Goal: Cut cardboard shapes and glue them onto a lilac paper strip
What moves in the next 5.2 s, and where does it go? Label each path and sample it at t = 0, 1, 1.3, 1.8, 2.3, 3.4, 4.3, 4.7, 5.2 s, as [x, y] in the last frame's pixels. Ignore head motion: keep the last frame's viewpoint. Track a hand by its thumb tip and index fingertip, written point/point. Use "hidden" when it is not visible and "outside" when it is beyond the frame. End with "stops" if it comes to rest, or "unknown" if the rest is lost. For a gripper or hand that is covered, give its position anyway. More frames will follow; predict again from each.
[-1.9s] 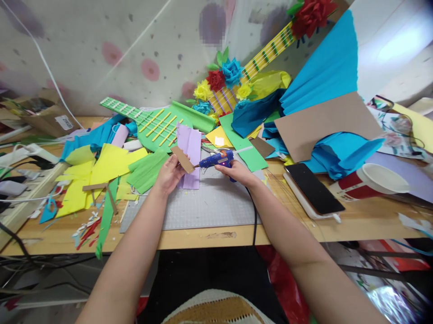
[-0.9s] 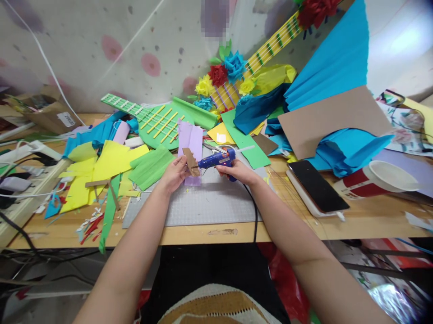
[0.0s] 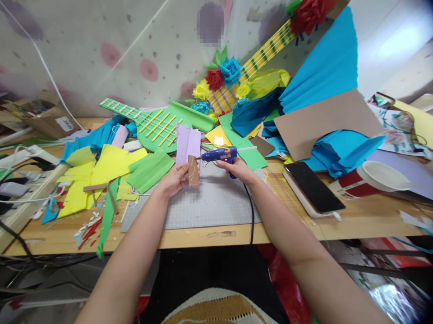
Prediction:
small brown cardboard piece: [194, 171] [194, 171] [193, 171] [191, 169] [192, 168] [181, 161] [174, 162] [175, 162] [180, 166]
blue hot glue gun: [222, 156] [224, 156] [222, 157] [221, 165] [219, 166] [250, 145] [251, 154] stops
left hand: [190, 163]/[196, 166] [191, 165]/[197, 167] [190, 163]/[196, 166] [188, 161]/[194, 163] [189, 162]/[194, 163] [177, 155]/[180, 154] [166, 151]/[172, 154] [167, 152]/[174, 154] [177, 155]/[181, 158]
right hand: [216, 162]/[224, 168] [218, 163]/[221, 164] [218, 165]/[219, 168] [218, 173]/[226, 176] [215, 176]/[224, 178] [242, 150]/[248, 154] [200, 174]/[199, 171] [189, 172]/[186, 170] [193, 171]/[194, 169]

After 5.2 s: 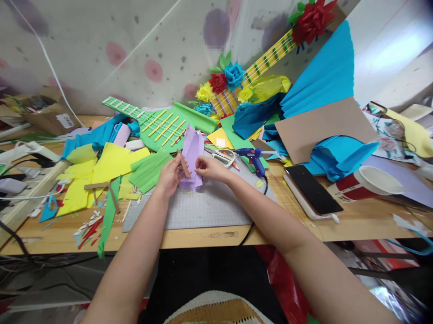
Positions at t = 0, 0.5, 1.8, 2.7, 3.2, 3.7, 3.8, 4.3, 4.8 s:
small brown cardboard piece: [184, 166] [199, 170] [203, 174] [203, 175] [205, 177] stops
lilac crepe paper strip: [193, 157] [203, 159] [203, 158] [203, 158] [205, 157] [209, 158] stops
left hand: [181, 154]/[185, 158] [203, 164]/[200, 169] [206, 166]/[202, 170] [206, 166]/[203, 171] [210, 171]/[207, 173] stops
right hand: [196, 171]/[197, 169] [207, 170]/[211, 166] [204, 168]/[209, 167] [207, 160]/[212, 163] [208, 158]/[213, 166] [211, 162]/[213, 167] [211, 162]/[213, 167] [209, 159]/[211, 164] [208, 159]/[210, 165]

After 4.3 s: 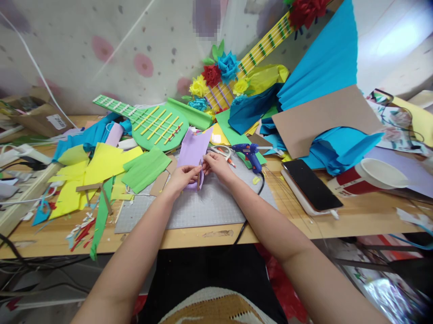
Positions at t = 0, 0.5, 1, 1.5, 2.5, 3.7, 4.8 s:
small brown cardboard piece: [200, 176] [200, 175] [200, 175] [200, 175] [200, 175] [203, 173] [209, 181]
lilac crepe paper strip: [194, 157] [193, 155] [191, 156] [191, 156] [191, 156] [194, 153] [194, 172]
left hand: [204, 167]/[201, 171] [204, 167]/[202, 171] [205, 167]/[201, 171] [202, 167]/[200, 170] [203, 166]/[200, 170] [203, 163]/[200, 166] [212, 165]/[221, 162]
right hand: [203, 157]/[204, 162] [202, 157]/[203, 163] [203, 158]/[206, 163] [202, 176]/[206, 180] [204, 177]/[205, 181] [203, 168]/[206, 171] [208, 173]/[214, 173]

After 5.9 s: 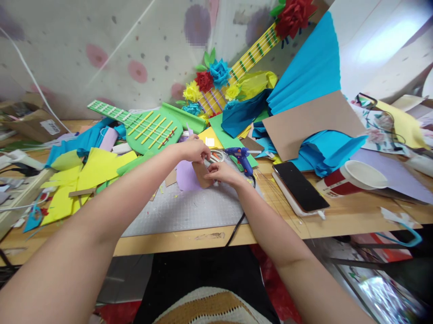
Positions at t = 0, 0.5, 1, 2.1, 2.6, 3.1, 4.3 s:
small brown cardboard piece: [202, 175] [207, 166] [208, 159] [197, 163] [197, 156] [182, 154] [166, 149]
lilac crepe paper strip: [187, 175] [193, 155] [194, 149] [179, 143] [196, 141] [182, 143] [169, 122]
white-handled scissors: [215, 157] [215, 157] [215, 157] [215, 157] [215, 157] [203, 157] [196, 164]
left hand: [201, 162]/[207, 162] [192, 153]/[185, 143] [195, 166]/[193, 166] [169, 160]/[159, 155] [194, 166]/[196, 175] [179, 161]/[171, 155] [172, 160]/[167, 154]
right hand: [203, 177]/[208, 176] [208, 170]/[213, 167] [210, 162]/[213, 160] [200, 168]/[203, 167] [198, 163]/[203, 159] [205, 160]/[206, 157] [198, 175]/[206, 172]

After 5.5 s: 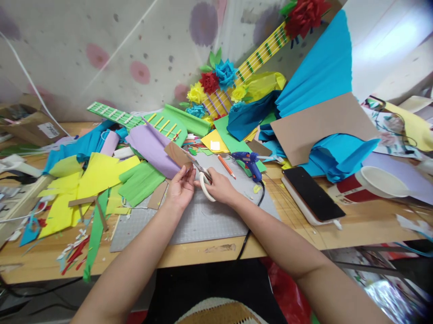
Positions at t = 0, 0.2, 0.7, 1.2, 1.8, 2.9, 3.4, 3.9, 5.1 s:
small brown cardboard piece: [179, 156] [180, 157] [179, 156] [196, 162] [206, 168] hidden hidden hidden hidden
lilac crepe paper strip: [153, 148] [152, 146] [157, 144] [183, 139] [197, 146] [202, 147] [199, 149] [188, 142] [194, 150]
white-handled scissors: [202, 175] [203, 175] [203, 176] [220, 162] [221, 163] [216, 165] [217, 165] hidden [216, 163]
left hand: [186, 169]/[185, 166] [186, 170]/[183, 166] [186, 169]/[178, 166] [196, 173]/[186, 167] [194, 171]/[190, 168] [196, 173]/[189, 165] [200, 178]/[197, 174] [197, 174]/[191, 169] [208, 178]/[187, 159]
right hand: [196, 183]/[206, 180] [197, 183]/[206, 180] [196, 185]/[206, 182] [206, 170]/[215, 167] [209, 173]/[215, 166] [205, 179]/[210, 168] [205, 177]/[209, 168] unknown

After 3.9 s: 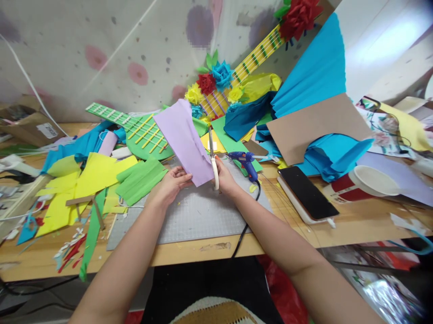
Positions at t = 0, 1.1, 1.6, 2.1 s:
lilac crepe paper strip: [185, 142] [190, 150] [189, 145] [193, 146]
left hand: [193, 174]/[188, 169] [204, 178]/[184, 158] [203, 178]/[187, 158] [182, 170]/[185, 167]

